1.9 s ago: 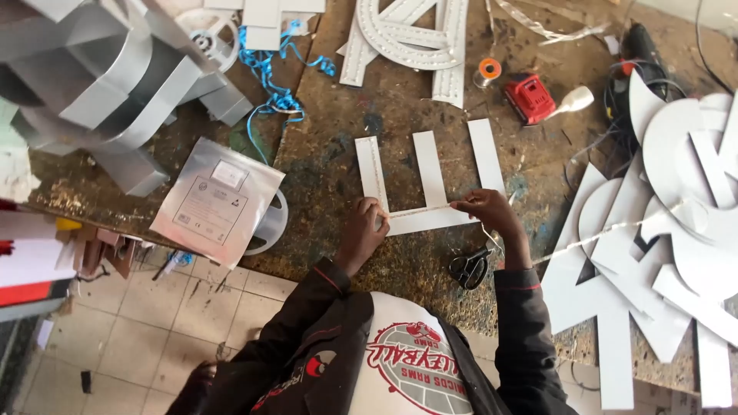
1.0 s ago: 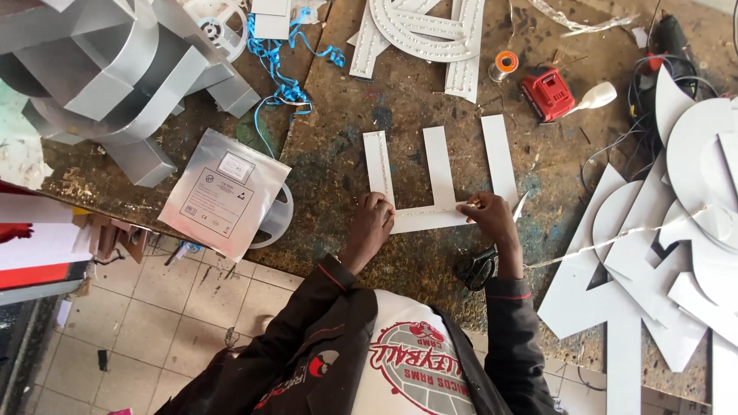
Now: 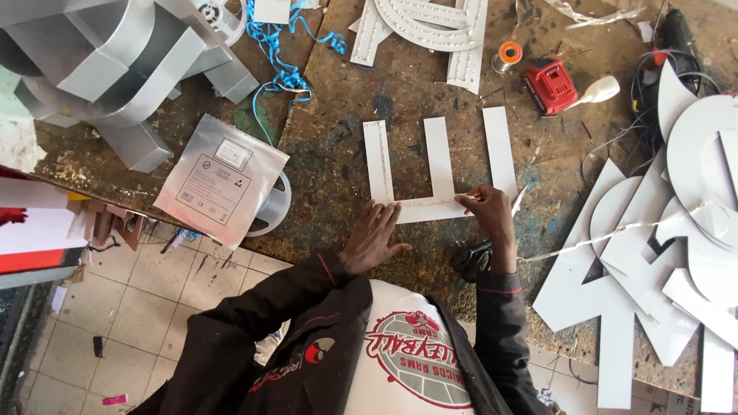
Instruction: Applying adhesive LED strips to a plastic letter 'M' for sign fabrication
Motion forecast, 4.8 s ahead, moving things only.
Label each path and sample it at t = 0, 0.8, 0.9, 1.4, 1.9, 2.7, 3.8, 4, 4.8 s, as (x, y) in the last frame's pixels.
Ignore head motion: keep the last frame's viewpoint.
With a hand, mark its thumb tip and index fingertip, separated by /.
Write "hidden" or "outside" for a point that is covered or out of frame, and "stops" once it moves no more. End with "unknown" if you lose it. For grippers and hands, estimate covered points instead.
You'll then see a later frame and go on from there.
white plastic letter M (E-shaped): (441, 175) (441, 175) (441, 175) (430, 176) (422, 178) (433, 183) stops
white adhesive LED strip: (450, 201) (453, 201) (454, 202) (437, 206) (418, 212) (423, 217) (419, 216) (424, 216) (424, 229)
left hand: (408, 246)/(400, 204) (431, 226)/(423, 203) (430, 221)/(432, 198) (394, 207)/(413, 194) (372, 205)/(401, 194) (393, 181)/(401, 181) (398, 177)/(406, 175) (395, 175)/(395, 166) (401, 183)/(402, 180)
right hand: (457, 200)/(463, 199) (457, 202)/(465, 202) (458, 202)/(465, 202) (441, 222)/(440, 212) (417, 221)/(431, 214) (421, 236)/(426, 247) (424, 231)/(418, 247) (428, 230)/(421, 247) (429, 245)/(423, 259)

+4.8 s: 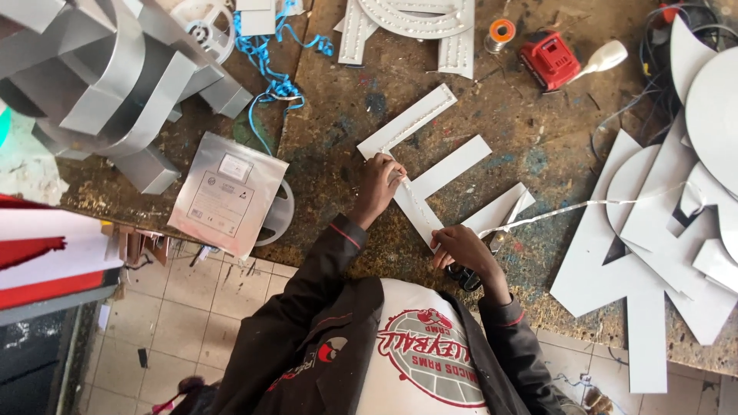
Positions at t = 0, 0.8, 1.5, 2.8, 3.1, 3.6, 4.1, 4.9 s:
white adhesive LED strip: (429, 221) (435, 219) (438, 189) (434, 168) (434, 169) (434, 170) (444, 164) (455, 159)
left hand: (402, 177)/(403, 174) (416, 192)/(410, 191) (412, 192)/(405, 193) (408, 188)/(410, 190) (410, 194)/(410, 193) (411, 208)/(412, 196) (444, 188)/(444, 176) (452, 189)/(448, 174)
right hand: (434, 237)/(429, 252) (435, 233)/(434, 243) (456, 187)/(454, 193) (444, 160)/(447, 160) (446, 162)/(446, 157) (445, 161)/(448, 159) (444, 159)/(449, 158) (459, 160)/(463, 158)

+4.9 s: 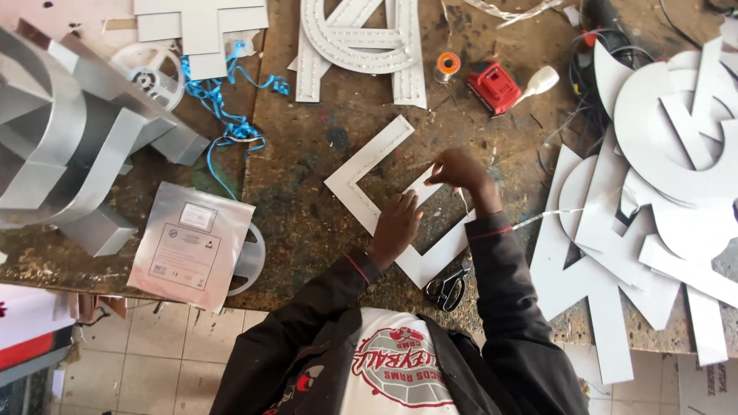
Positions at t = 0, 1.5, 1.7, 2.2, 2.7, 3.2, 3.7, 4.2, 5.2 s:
white adhesive LED strip: (422, 182) (429, 176) (435, 173) (431, 170) (439, 177) (434, 170) (437, 171) (439, 174) (445, 178)
left hand: (423, 212)/(417, 198) (442, 213)/(425, 176) (441, 207)/(426, 177) (432, 171)/(428, 162) (439, 171)/(438, 170) (435, 165)/(432, 170) (440, 168)/(430, 169) (438, 169)/(429, 171) (437, 169)/(438, 168)
right hand: (426, 182)/(429, 179) (426, 161)/(434, 157) (435, 169)/(444, 179) (438, 163)/(434, 172) (435, 175)/(435, 183) (436, 176)/(434, 184) (431, 170)/(436, 181) (434, 176)/(434, 186) (465, 198)/(461, 212)

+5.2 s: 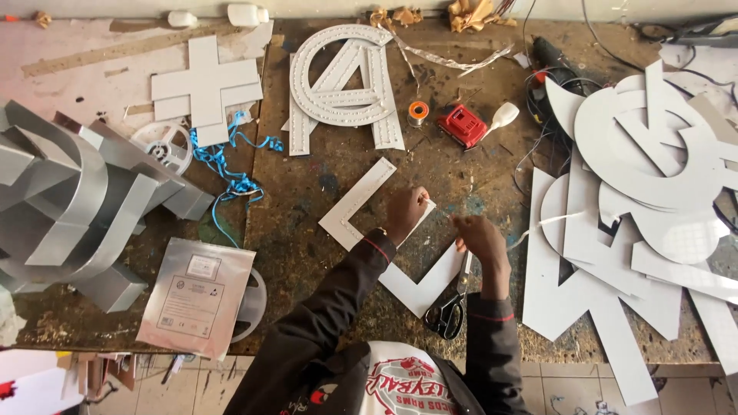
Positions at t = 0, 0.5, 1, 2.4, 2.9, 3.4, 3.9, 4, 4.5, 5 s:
white adhesive LED strip: (431, 205) (443, 218) (442, 219) (433, 219) (432, 222) (419, 222) stops
left hand: (425, 199)/(425, 198) (430, 201)/(428, 200) (427, 201)/(421, 217) (435, 231)/(435, 219) (437, 240)/(431, 230) (414, 237)/(414, 242) (406, 234)/(405, 235) (407, 234)/(406, 237) stops
right hand: (451, 220)/(451, 234) (482, 252)/(485, 241) (455, 237)/(461, 221) (431, 206)/(426, 211) (433, 206)/(429, 209) (433, 206)/(428, 205) stops

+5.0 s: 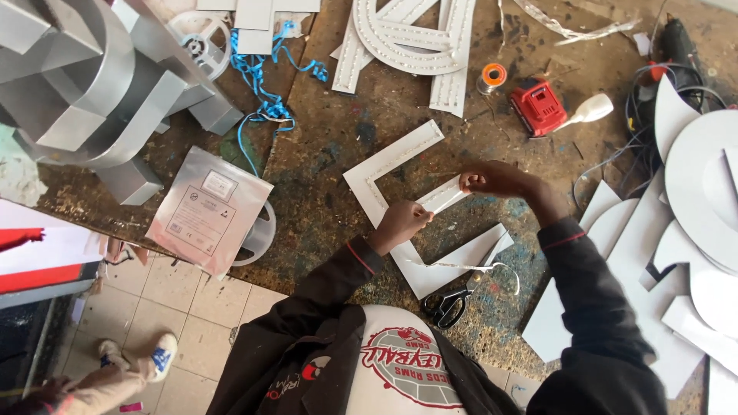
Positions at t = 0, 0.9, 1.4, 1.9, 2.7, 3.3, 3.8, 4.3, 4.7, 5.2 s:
white adhesive LED strip: (445, 199) (443, 201) (440, 204) (441, 205) (440, 211) (435, 212) (427, 216) stops
left hand: (431, 214)/(430, 219) (422, 212)/(416, 225) (428, 219)/(421, 236) (424, 220)/(422, 236) (425, 227)/(421, 240) (431, 232)/(417, 238) (412, 233)/(415, 248) (399, 235)/(402, 253) stops
right hand: (466, 190)/(457, 183) (464, 190)/(462, 184) (462, 187)/(461, 181) (464, 192)/(460, 191) (456, 220)/(464, 190) (446, 236)/(454, 197) (436, 243)/(440, 205) (434, 241)/(439, 205) (425, 243)/(438, 206) (410, 265)/(402, 226)

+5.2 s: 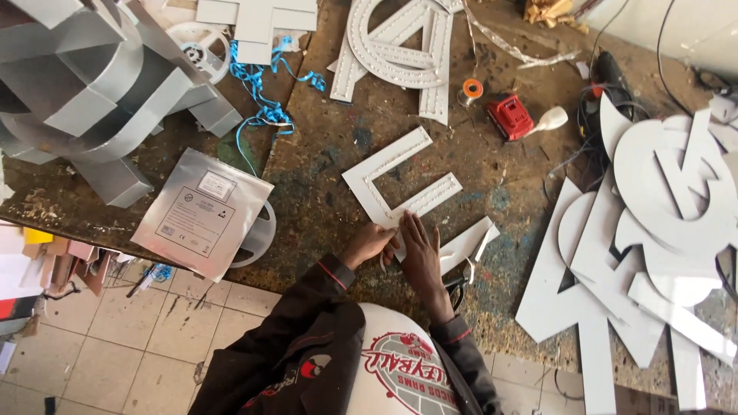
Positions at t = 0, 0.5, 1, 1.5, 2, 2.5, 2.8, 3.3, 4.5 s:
left hand: (397, 230)/(399, 247) (388, 270)/(384, 278) (391, 286)/(390, 294) (383, 235)/(376, 229) (409, 233)/(402, 231) (393, 216)/(395, 221) stops
right hand: (407, 256)/(400, 218) (412, 256)/(400, 217) (400, 241)/(391, 245) (389, 239)/(382, 243) (385, 252)/(391, 257) (407, 259)/(397, 271) (398, 266)/(395, 273) (418, 265)/(414, 273) (413, 259)/(413, 272)

